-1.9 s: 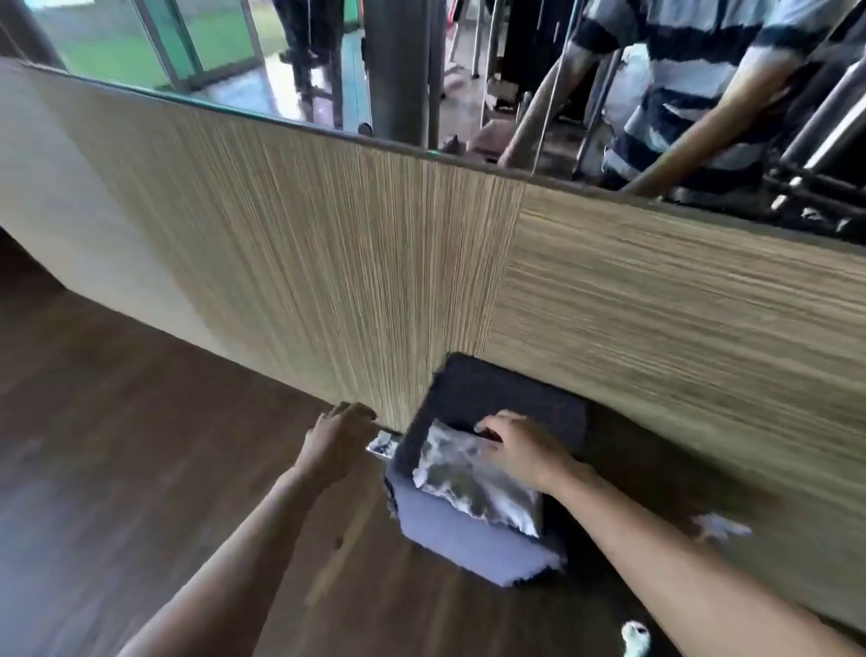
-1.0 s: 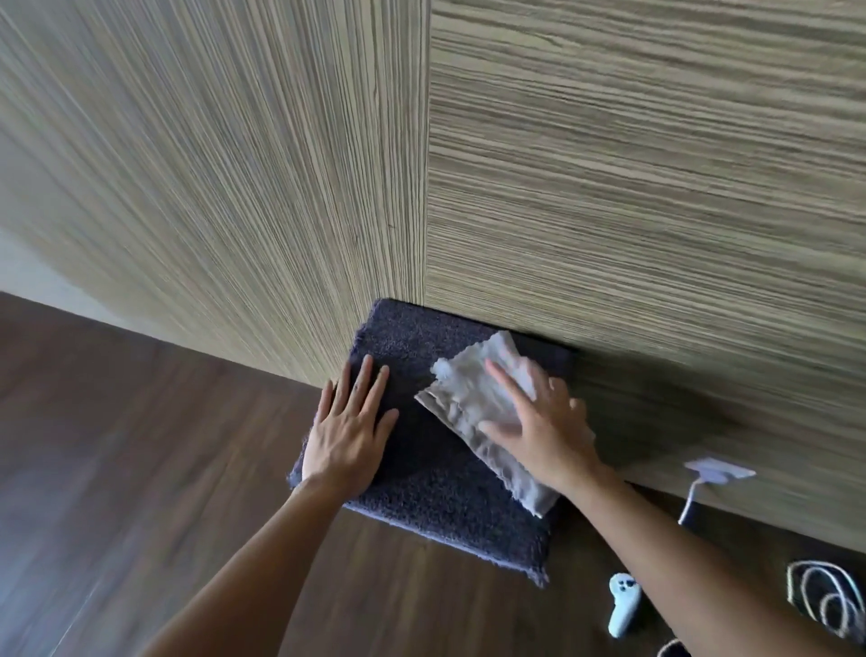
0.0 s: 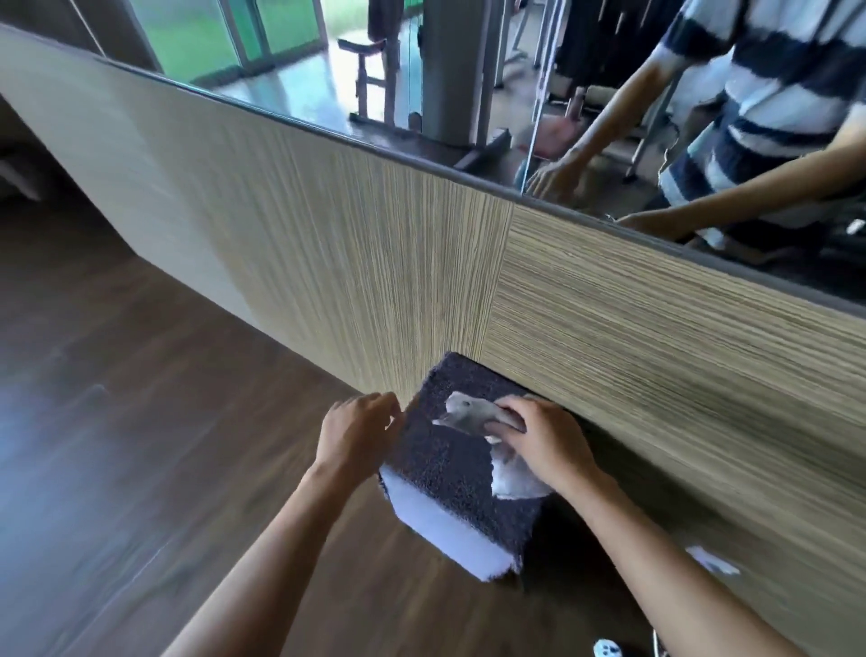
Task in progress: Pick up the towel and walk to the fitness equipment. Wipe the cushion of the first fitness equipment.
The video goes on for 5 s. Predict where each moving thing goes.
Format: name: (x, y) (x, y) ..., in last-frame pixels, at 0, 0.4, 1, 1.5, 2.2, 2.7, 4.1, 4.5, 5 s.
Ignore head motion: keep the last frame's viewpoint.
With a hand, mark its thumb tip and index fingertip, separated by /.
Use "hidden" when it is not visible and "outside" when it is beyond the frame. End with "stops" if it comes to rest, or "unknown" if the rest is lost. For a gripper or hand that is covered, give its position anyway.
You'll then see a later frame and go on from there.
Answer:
light grey towel: (495, 436) (295, 459) outside outside outside outside outside outside outside
left hand: (400, 413)/(395, 416) (186, 480)/(190, 477) outside unknown
right hand: (486, 428)/(493, 411) (303, 459)/(305, 417) outside outside outside outside outside outside outside

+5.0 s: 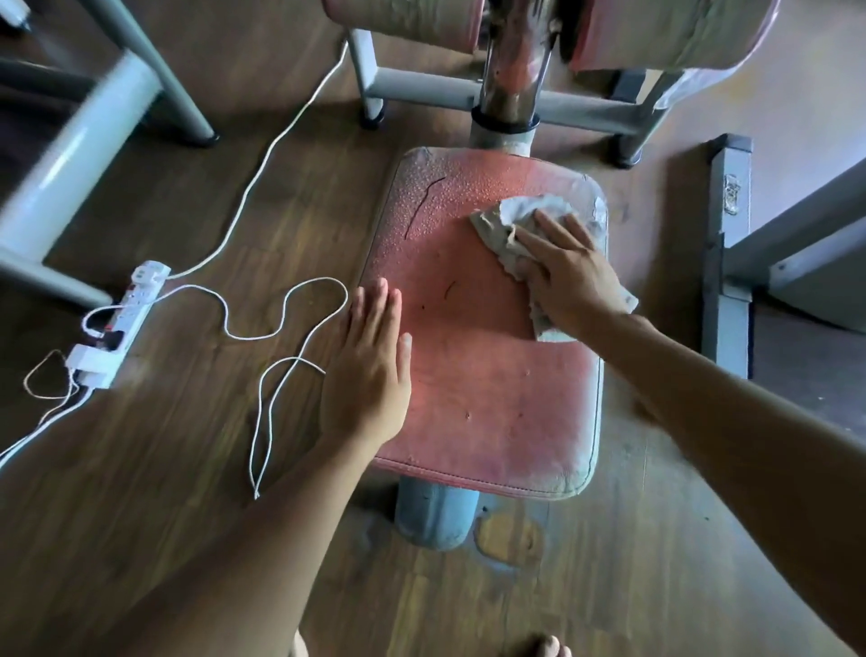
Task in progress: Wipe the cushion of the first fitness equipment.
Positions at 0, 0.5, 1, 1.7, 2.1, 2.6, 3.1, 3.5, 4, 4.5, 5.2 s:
light grey towel: (541, 251) (501, 272) (513, 260) (514, 259) (519, 288) (504, 272) (507, 297) (428, 419) (495, 422) (450, 488) (361, 482)
left hand: (400, 330)/(388, 292) (390, 327)/(384, 292) (392, 329)/(383, 292) (401, 330)/(386, 289) (399, 332)/(388, 289) (396, 328)/(389, 287) (394, 337)/(390, 293) (377, 340)/(391, 300) (385, 368)/(402, 311) (389, 349)/(407, 313) (388, 342)/(402, 312)
right hand: (521, 257)/(517, 229) (474, 281)/(470, 253) (483, 273)/(479, 258) (493, 276)/(485, 247) (506, 314)/(496, 282) (495, 296)/(480, 268) (481, 312)/(480, 281) (414, 451)/(414, 410) (473, 416)/(487, 391) (428, 499)/(456, 468) (323, 495)/(368, 459)

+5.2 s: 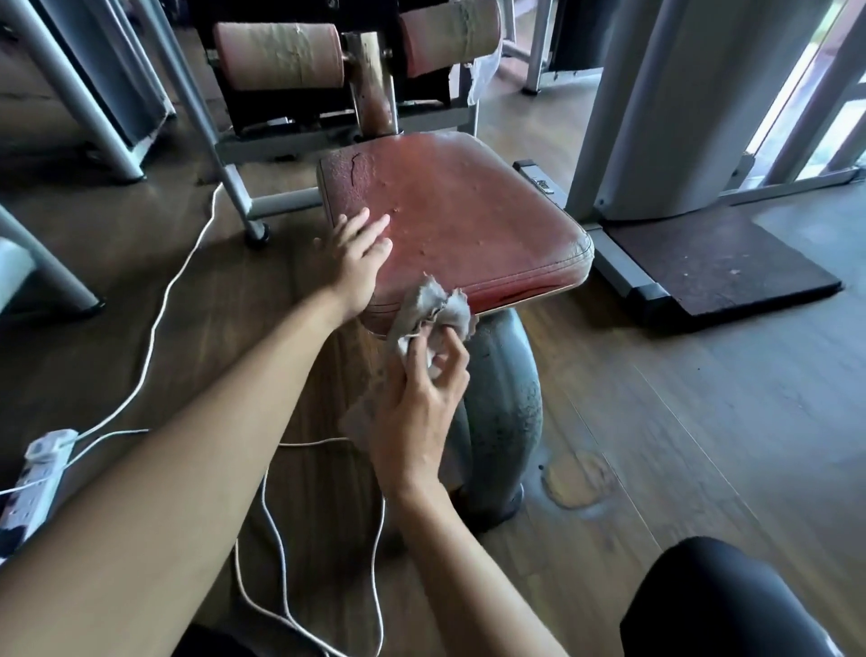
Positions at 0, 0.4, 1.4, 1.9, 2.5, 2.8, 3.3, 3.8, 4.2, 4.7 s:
light grey towel: (425, 336) (445, 320) (392, 348) (563, 325) (545, 293) (508, 298) (557, 285) (571, 276) (576, 272) (568, 293)
right hand: (397, 363)/(419, 321) (417, 341)/(430, 315) (384, 369)/(390, 338) (575, 326)/(582, 305) (528, 291)/(550, 280) (493, 303)/(513, 289) (537, 291)/(543, 281) (557, 281)/(567, 272) (580, 272)/(589, 261) (584, 269)/(597, 252)

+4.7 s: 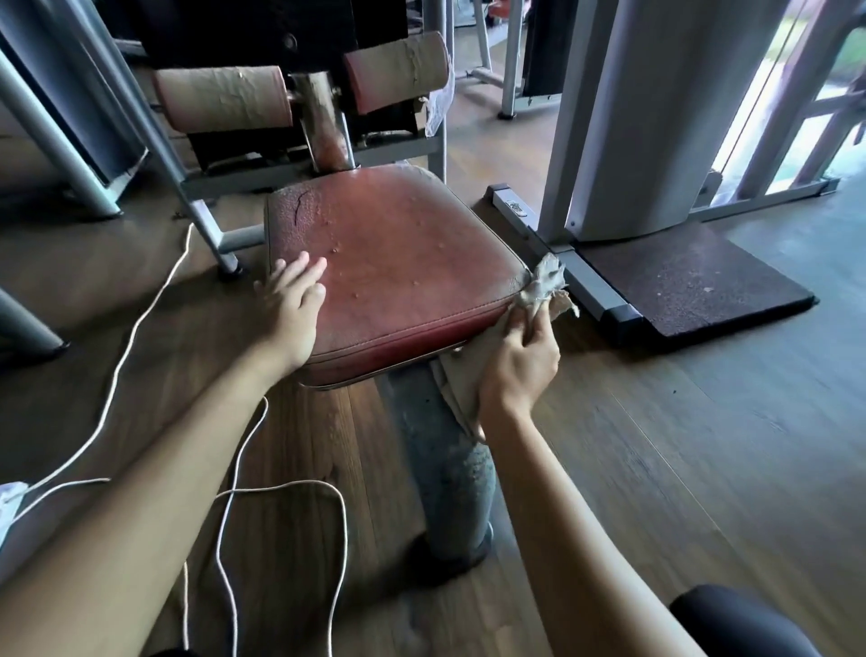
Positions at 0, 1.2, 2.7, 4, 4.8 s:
light grey towel: (511, 332) (579, 249) (548, 295) (503, 258) (533, 269)
left hand: (317, 286)/(317, 267) (413, 269)/(405, 246) (419, 264)/(409, 245) (408, 264)/(410, 248) (412, 260)/(414, 245)
right hand: (524, 307)/(539, 289) (567, 221)/(583, 231) (551, 270)/(548, 290) (501, 220)/(488, 242) (534, 242)/(537, 256)

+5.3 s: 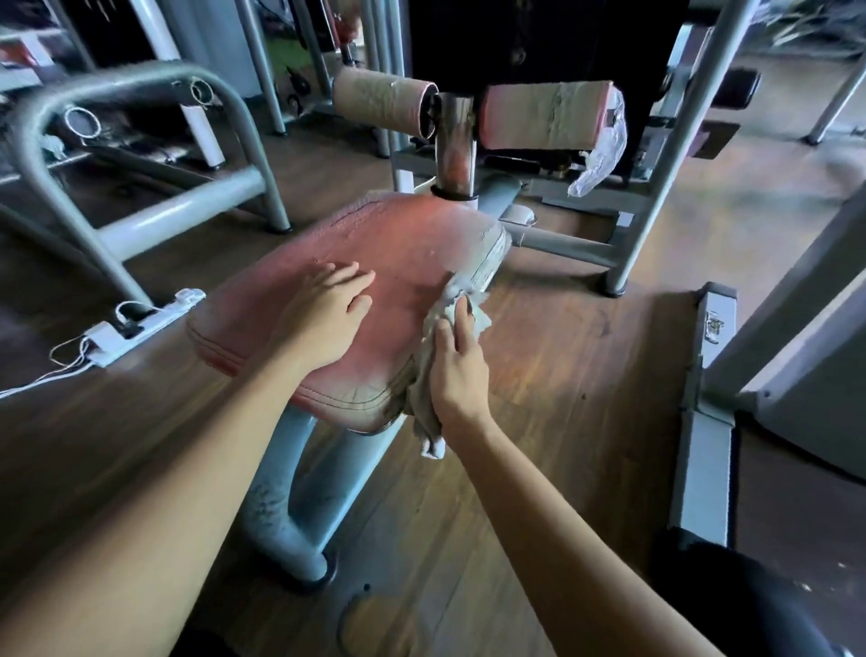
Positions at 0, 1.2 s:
light grey towel: (436, 345) (452, 328)
right hand: (444, 321)/(455, 293) (468, 298)/(462, 294)

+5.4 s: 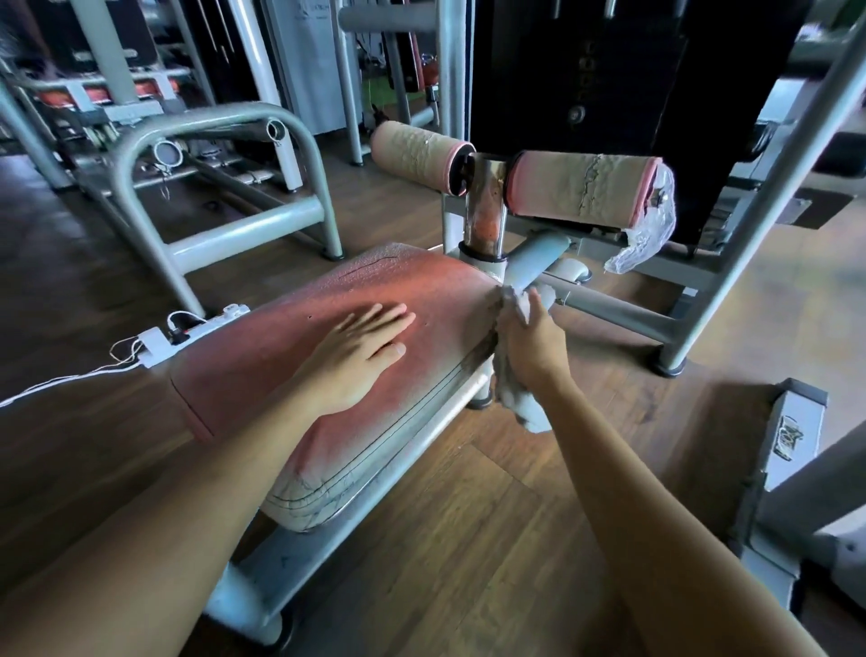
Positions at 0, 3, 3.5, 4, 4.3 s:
light grey towel: (511, 355) (488, 286) (451, 270) (449, 268) (457, 271)
left hand: (400, 340)/(413, 307) (383, 320)/(378, 287) (370, 317)/(365, 291) stops
right hand: (513, 299)/(523, 294) (483, 267)/(474, 267) (441, 250)/(444, 260) (437, 248)/(433, 253) (449, 252)/(442, 254)

